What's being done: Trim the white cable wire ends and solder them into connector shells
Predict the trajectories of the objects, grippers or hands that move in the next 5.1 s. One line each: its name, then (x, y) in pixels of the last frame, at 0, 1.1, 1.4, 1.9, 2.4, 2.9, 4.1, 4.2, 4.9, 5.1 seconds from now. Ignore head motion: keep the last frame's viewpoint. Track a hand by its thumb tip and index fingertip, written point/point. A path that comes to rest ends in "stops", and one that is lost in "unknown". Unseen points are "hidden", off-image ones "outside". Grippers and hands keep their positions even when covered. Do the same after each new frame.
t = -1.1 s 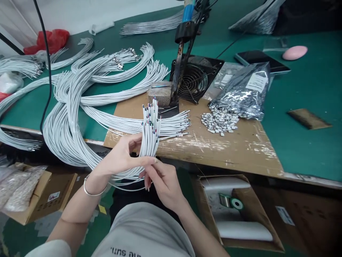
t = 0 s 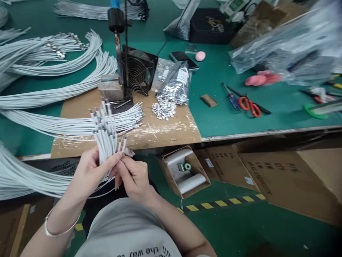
bundle of white cables: (107, 141) (112, 146) (115, 154) (116, 159) (117, 161) (116, 162) (116, 158) (115, 157) (121, 159) (122, 159)
red-handled scissors: (248, 104) (195, 142) (139, 153) (151, 151) (146, 172) (147, 172) (151, 164) (152, 166) (141, 160) (137, 158)
left hand: (122, 153)/(121, 158) (126, 151)/(127, 154) (132, 163)/(131, 166) (132, 168)/(133, 170) (131, 170)/(135, 170) (131, 171)/(135, 169) (129, 165)/(130, 163) (129, 165)/(129, 164) (132, 170)/(122, 178) (133, 172)/(125, 178)
right hand: (118, 162)/(112, 178) (181, 147)/(180, 144) (135, 164)/(135, 157) (150, 152)/(155, 168) (136, 179)/(155, 182) (141, 174)/(160, 180) (142, 167)/(144, 173) (143, 169)/(146, 175) (135, 165)/(133, 164) (132, 161)/(131, 163)

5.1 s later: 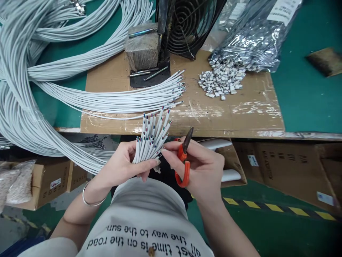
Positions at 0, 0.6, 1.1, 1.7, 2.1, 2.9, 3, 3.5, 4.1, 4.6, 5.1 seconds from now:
red-handled scissors: (183, 156) (186, 155) (205, 145) (190, 160) (232, 156) (202, 153) (202, 152) (186, 146) (189, 149) (189, 152) (204, 150)
left hand: (162, 162)/(151, 166) (161, 158)/(159, 153) (162, 158)/(160, 159) (167, 168)/(161, 161) (158, 152)/(155, 152) (160, 156)/(153, 155) (160, 156)/(154, 156) (162, 159)/(159, 152) (157, 152)/(156, 153) (159, 154)/(156, 156) (160, 157)/(158, 152)
right hand: (162, 149)/(161, 152) (162, 152)/(163, 154) (178, 141)/(178, 146) (161, 155)/(166, 163) (199, 145)/(207, 163) (179, 147)/(175, 148) (179, 146)/(176, 147) (164, 143)/(165, 147) (166, 147)/(168, 149) (165, 150)/(168, 152) (175, 144)/(179, 147)

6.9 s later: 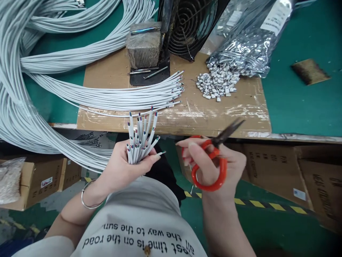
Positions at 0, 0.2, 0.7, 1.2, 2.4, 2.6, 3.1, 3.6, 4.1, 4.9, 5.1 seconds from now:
bundle of white cables: (139, 146) (140, 146) (138, 149) (141, 150) (138, 147) (138, 148) (138, 148) (139, 148) (137, 144) (133, 142) (137, 144)
red-handled scissors: (212, 151) (188, 160) (219, 152) (184, 170) (185, 175) (179, 175) (181, 175) (197, 166) (185, 163) (181, 160) (184, 159)
left hand: (161, 158)/(151, 163) (160, 158)/(151, 163) (162, 162)/(152, 165) (160, 161)/(152, 166) (160, 154)/(162, 159) (159, 156)/(161, 161) (159, 157)/(160, 161) (160, 155)/(163, 161) (159, 152)/(158, 163) (154, 148)/(148, 167) (158, 154)/(155, 161)
right hand: (184, 140)/(181, 149) (166, 156)/(162, 153) (184, 145)/(181, 148) (166, 154)/(167, 166) (163, 168)/(180, 176) (163, 168)/(182, 179) (167, 166)/(193, 180) (176, 153)/(183, 172) (162, 159)/(158, 154) (156, 154)/(154, 153) (158, 151)/(158, 155)

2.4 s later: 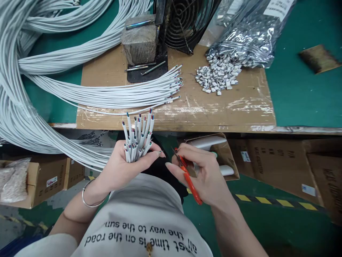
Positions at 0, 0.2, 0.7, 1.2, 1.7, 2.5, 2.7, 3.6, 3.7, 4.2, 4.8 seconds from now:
bundle of white cables: (137, 145) (136, 145) (136, 146) (137, 145) (135, 141) (131, 139) (135, 141) stops
red-handled scissors: (185, 171) (179, 172) (181, 172) (197, 162) (184, 160) (179, 156) (182, 155) (185, 155) stops
left hand: (158, 151)/(161, 156) (158, 153)/(160, 158) (158, 154)/(159, 158) (159, 152)/(162, 158) (157, 149)/(157, 160) (152, 145)/(147, 164) (157, 150)/(153, 158) stops
right hand: (163, 165)/(180, 173) (163, 165)/(182, 176) (167, 163)/(193, 177) (176, 149)/(183, 169) (161, 156)/(156, 151) (154, 151)/(152, 150) (156, 148)/(156, 152) (159, 149)/(157, 149) (158, 150)/(156, 149) (158, 153)/(159, 153) (160, 150)/(159, 153)

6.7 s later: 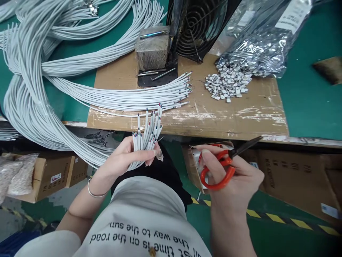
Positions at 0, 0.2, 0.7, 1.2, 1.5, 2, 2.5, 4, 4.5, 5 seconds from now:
bundle of white cables: (145, 140) (146, 139) (152, 145) (147, 142) (148, 145) (149, 147) (149, 148) (149, 145) stops
red-handled scissors: (226, 160) (210, 157) (187, 156) (210, 152) (190, 171) (187, 174) (188, 175) (192, 161) (211, 149) (195, 162)
left hand: (162, 152)/(157, 153) (160, 148)/(156, 151) (169, 165)/(154, 162) (166, 151)/(160, 155) (169, 154)/(167, 157) (168, 159)/(165, 163) (168, 159)/(165, 162) (170, 161)/(160, 162) (170, 164)/(160, 158) (170, 165)/(159, 160)
right hand: (199, 150)/(197, 149) (184, 149)/(180, 148) (160, 152)/(162, 154) (189, 141)/(192, 159) (167, 164)/(189, 174) (172, 167)/(196, 181) (171, 167)/(199, 182) (166, 157)/(166, 154) (182, 139)/(186, 158) (168, 155)/(166, 152)

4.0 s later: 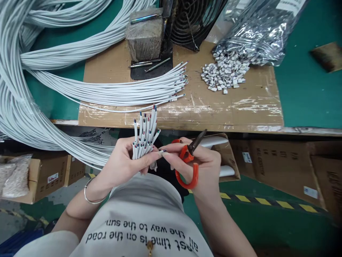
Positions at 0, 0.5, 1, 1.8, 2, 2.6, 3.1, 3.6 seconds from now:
red-handled scissors: (188, 156) (207, 142) (191, 157) (181, 170) (189, 154) (188, 156) (202, 148) (182, 167)
left hand: (166, 157)/(156, 159) (166, 160)/(155, 155) (166, 161)/(155, 156) (165, 159)/(156, 159) (165, 154)/(154, 156) (163, 149)/(151, 158) (158, 147)/(157, 151) (161, 150)/(160, 152)
right hand: (162, 153)/(162, 151) (178, 134)/(182, 153) (164, 151)/(161, 148) (169, 162)/(170, 170) (162, 149)/(159, 157) (162, 148)/(160, 153) (180, 136)/(185, 151) (164, 160)/(186, 172)

